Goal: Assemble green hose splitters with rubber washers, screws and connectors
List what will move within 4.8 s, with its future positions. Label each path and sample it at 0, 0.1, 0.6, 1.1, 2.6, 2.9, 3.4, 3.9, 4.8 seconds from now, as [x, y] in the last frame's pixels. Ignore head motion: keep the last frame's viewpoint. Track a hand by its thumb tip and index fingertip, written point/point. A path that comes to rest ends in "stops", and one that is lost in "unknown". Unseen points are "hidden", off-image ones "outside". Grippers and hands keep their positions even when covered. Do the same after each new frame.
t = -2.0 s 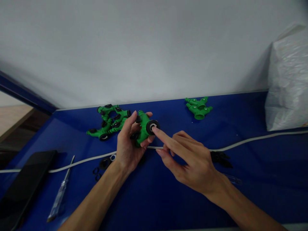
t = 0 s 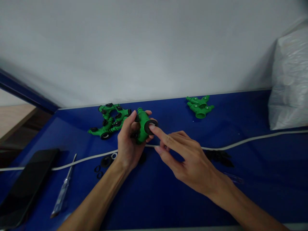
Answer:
green hose splitter with black fittings: [143, 126] [144, 124] [157, 120] [159, 121] [160, 122] [159, 122] [162, 122] [159, 128] [151, 126]
left hand: [137, 110]/[150, 113] [136, 110]/[150, 110] [152, 120]/[154, 111] [154, 122]/[155, 112] [155, 123]/[157, 113] [154, 122]/[156, 112] [155, 120]/[158, 112] [135, 107]/[153, 111] [158, 174]/[173, 184]
right hand: [159, 148]/[149, 129] [161, 148]/[152, 125] [169, 129]/[163, 114] [171, 128]/[165, 117] [172, 131]/[171, 124] [171, 129]/[168, 122] [176, 125]/[173, 123] [170, 124]/[166, 120] [163, 122]/[162, 119]

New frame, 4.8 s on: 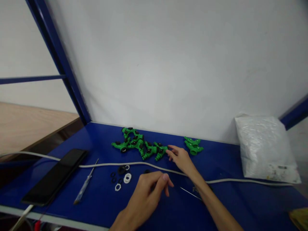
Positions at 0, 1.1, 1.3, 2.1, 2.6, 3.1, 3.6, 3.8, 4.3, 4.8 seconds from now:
green Y-shaped hose splitter body: [193, 142] [165, 197] [161, 199] [161, 198] [164, 198] [165, 197] [165, 197] [165, 197] [164, 199] [163, 199]
black valve knob: hidden hidden hidden [214, 191] [188, 203] [186, 205] [180, 196] [176, 192] [171, 190] [169, 191]
left hand: [167, 173]/[172, 189] [147, 204]/[154, 206] [148, 202]/[154, 205] [164, 203]/[163, 187] [173, 212]/[171, 191] [173, 212]/[170, 192] [173, 213]/[171, 193] [173, 214]/[169, 191] stops
right hand: [168, 149]/[167, 148] [173, 197]/[171, 185] [168, 215]/[164, 200] [211, 196]/[213, 186] [189, 202]/[189, 198] [185, 205]/[190, 202] [182, 198]/[184, 198] [177, 197]/[177, 191] [173, 195]/[168, 194] [171, 196]/[170, 193]

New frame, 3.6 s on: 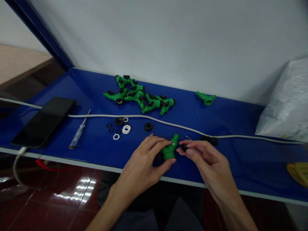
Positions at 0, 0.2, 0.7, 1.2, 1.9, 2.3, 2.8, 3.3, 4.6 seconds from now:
black valve knob: [184, 148] [179, 144] [174, 142] [171, 142] [173, 143] stops
right hand: [187, 149]/[188, 149] [180, 148]/[181, 143] [176, 146]/[170, 145] [173, 147]/[172, 144] [172, 148]/[168, 142] [207, 141]/[202, 139] [199, 140]/[197, 140] [193, 141]/[193, 143] [205, 154]/[198, 144]

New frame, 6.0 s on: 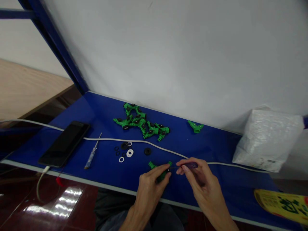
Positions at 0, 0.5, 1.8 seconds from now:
screwdriver with red and clear handle: [186, 166] [187, 170] [188, 177]
right hand: [185, 168]/[184, 164] [185, 175]/[183, 169] [187, 182]/[184, 176]

